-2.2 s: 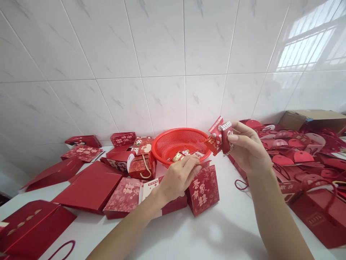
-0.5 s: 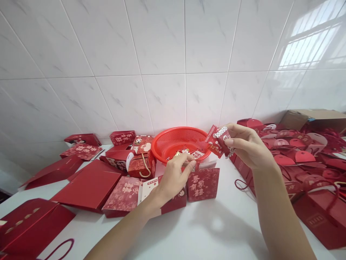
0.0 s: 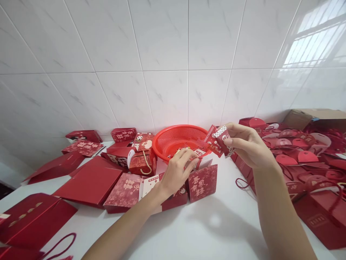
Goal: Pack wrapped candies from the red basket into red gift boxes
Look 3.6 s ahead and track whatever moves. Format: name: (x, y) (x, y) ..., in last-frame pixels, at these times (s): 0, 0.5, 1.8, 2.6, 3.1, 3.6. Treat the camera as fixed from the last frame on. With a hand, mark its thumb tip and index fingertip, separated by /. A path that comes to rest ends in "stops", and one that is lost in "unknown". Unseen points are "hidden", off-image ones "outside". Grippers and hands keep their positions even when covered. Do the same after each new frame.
bunch of red wrapped candies: (218, 141) (218, 141) (204, 156) hidden hidden hidden
left hand: (197, 158)/(198, 160) (193, 160)/(200, 163) (206, 177)/(204, 154) (206, 179)/(202, 158) (196, 167)/(207, 159) (193, 169)/(202, 163)
right hand: (222, 139)/(220, 137) (220, 140)/(218, 136) (206, 156)/(203, 156) (207, 150)/(204, 151) (210, 170)/(199, 156) (203, 165)/(209, 168)

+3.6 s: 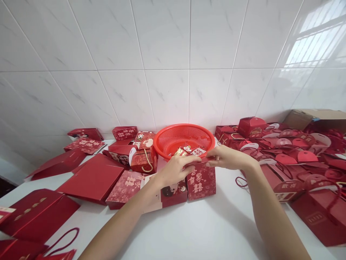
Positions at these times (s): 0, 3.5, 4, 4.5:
left hand: (194, 167)/(203, 162) (173, 139)/(173, 131) (128, 132)/(124, 129) unknown

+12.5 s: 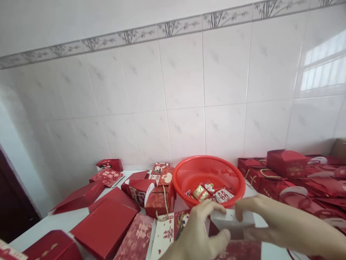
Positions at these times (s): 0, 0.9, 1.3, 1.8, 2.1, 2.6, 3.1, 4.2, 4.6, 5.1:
red floral gift box with gold characters: (236, 244) (238, 259) stops
red plastic basket: (209, 183) (209, 183) (214, 179) (209, 175) stops
bunch of red wrapped candies: hidden hidden hidden hidden hidden (216, 195) (218, 187) (215, 190) (218, 184) (221, 182)
left hand: (225, 235)/(227, 215) (213, 190)/(216, 191) (212, 213)/(212, 193) (212, 206)/(210, 193) (211, 205)/(212, 193) (213, 207)/(215, 196) (215, 202)/(216, 189) (213, 177)/(213, 182) (199, 181)/(200, 175) (215, 202)/(214, 197)
right hand: (247, 225)/(239, 219) (219, 199)/(222, 205) (218, 199)/(218, 201) (215, 203)/(212, 190) (216, 206)/(217, 184) (216, 205)/(216, 185) (221, 188)/(216, 182) (217, 181)/(219, 181) (220, 179)/(223, 179) (221, 182)/(220, 176)

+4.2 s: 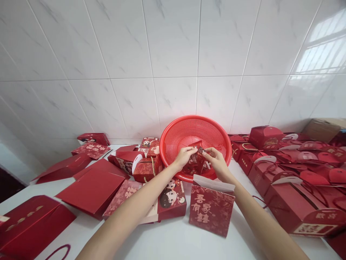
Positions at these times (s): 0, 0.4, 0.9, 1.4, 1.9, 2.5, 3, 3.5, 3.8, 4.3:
red plastic basket: (196, 147) (196, 147) (196, 147) (196, 148) (196, 148) (198, 147) (197, 147) (190, 150) (189, 151) (192, 152)
bunch of red wrapped candies: (199, 160) (202, 155) (205, 153) (205, 153) (204, 154) (205, 160) (205, 156) (209, 150) stops
red and cream cartoon gift box: (165, 201) (165, 201) (165, 201) (165, 201) (165, 201) (158, 201) (154, 201) stops
left hand: (198, 149)/(197, 153) (185, 153)/(187, 149) (198, 170)/(197, 166) (202, 155)/(198, 151) (185, 151)/(192, 145) (201, 174)/(199, 168) (190, 156)/(194, 155) (202, 165)/(202, 162) (200, 170)/(198, 169) (195, 175)/(198, 168)
right hand: (202, 152)/(203, 152) (204, 151)/(207, 151) (205, 153)/(204, 149) (206, 152)/(207, 150) (204, 154)/(207, 151) (206, 159)/(208, 154) (208, 154)/(207, 149) (209, 151)/(213, 143) (210, 149)/(212, 142) (212, 144)/(212, 145)

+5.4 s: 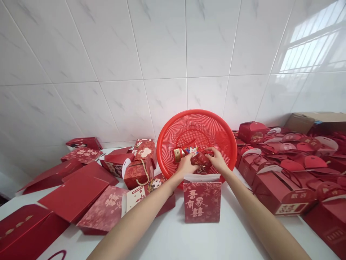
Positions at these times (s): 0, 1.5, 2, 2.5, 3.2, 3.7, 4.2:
left hand: (198, 167)/(197, 159) (193, 170)/(196, 168) (198, 175)/(201, 160) (197, 170)/(204, 165) (195, 153)/(195, 160) (192, 170)/(195, 168) (194, 156)/(193, 157)
right hand: (204, 154)/(205, 151) (206, 146)/(209, 146) (208, 145)/(211, 147) (207, 143)/(210, 145) (206, 145)/(210, 147) stops

